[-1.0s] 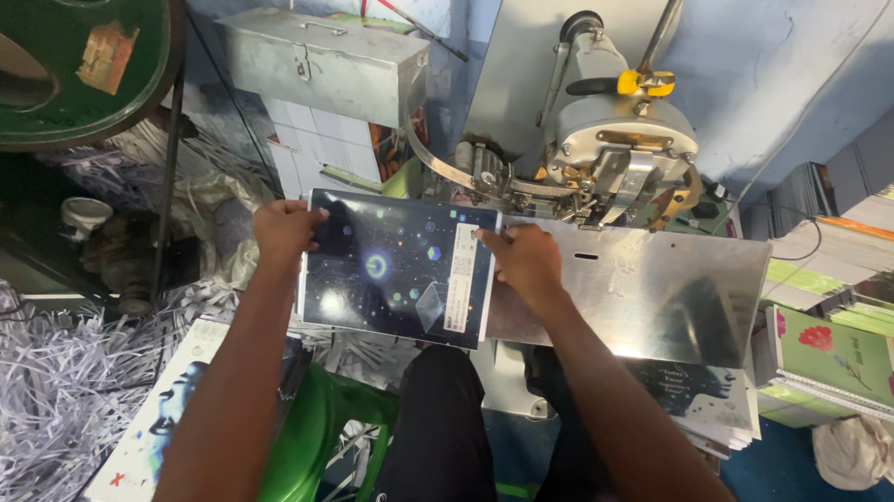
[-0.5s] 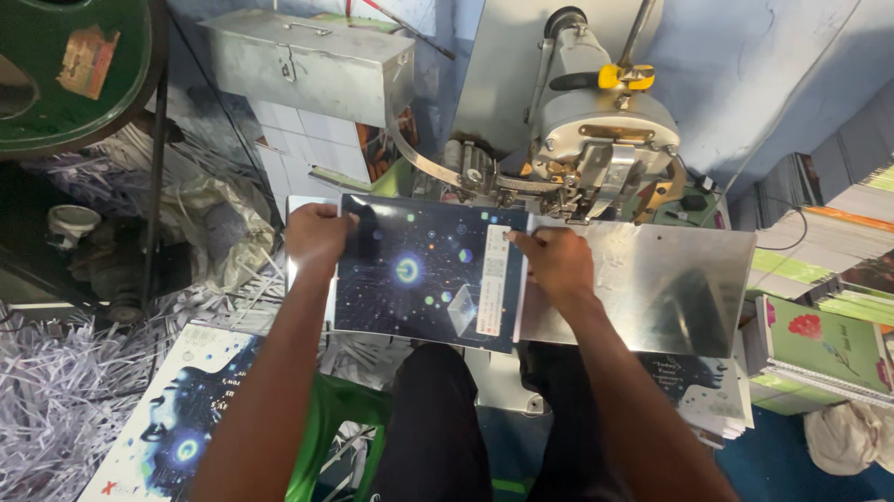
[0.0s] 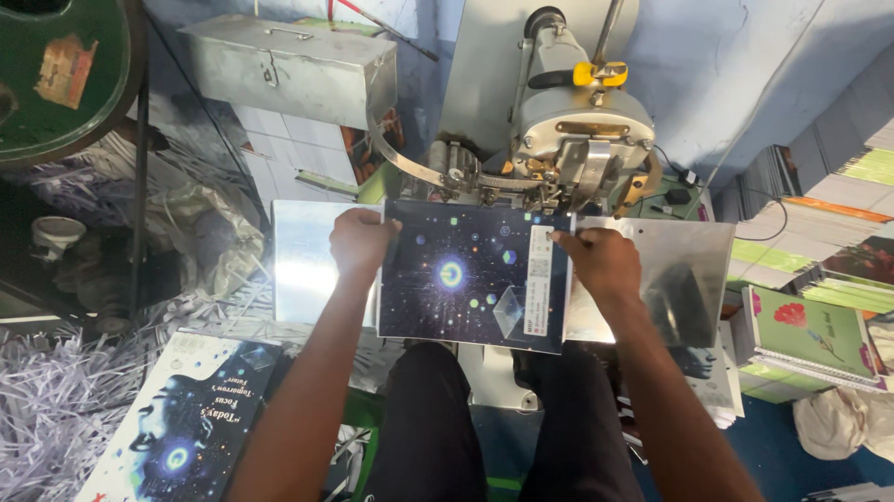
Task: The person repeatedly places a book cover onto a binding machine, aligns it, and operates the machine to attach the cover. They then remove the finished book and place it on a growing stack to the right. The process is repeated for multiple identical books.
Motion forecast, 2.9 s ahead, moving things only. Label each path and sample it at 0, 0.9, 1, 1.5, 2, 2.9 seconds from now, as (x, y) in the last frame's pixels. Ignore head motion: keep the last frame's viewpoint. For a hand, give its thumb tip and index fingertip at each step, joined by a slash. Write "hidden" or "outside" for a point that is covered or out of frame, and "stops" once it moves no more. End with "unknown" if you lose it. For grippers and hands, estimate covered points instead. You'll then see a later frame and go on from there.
dark space-themed notebook: (474, 275) (495, 275) (494, 276) (506, 276) (541, 277) (551, 279)
left hand: (397, 226)/(378, 225) (422, 227)/(402, 226) (422, 228)/(400, 224) (422, 251)/(432, 220) (465, 242)/(471, 220) (473, 248)/(482, 224)
right hand: (553, 236)/(573, 257) (579, 246)/(586, 213) (580, 247)/(586, 214) (591, 247)/(599, 212) (630, 248)/(639, 214) (636, 248)/(645, 215)

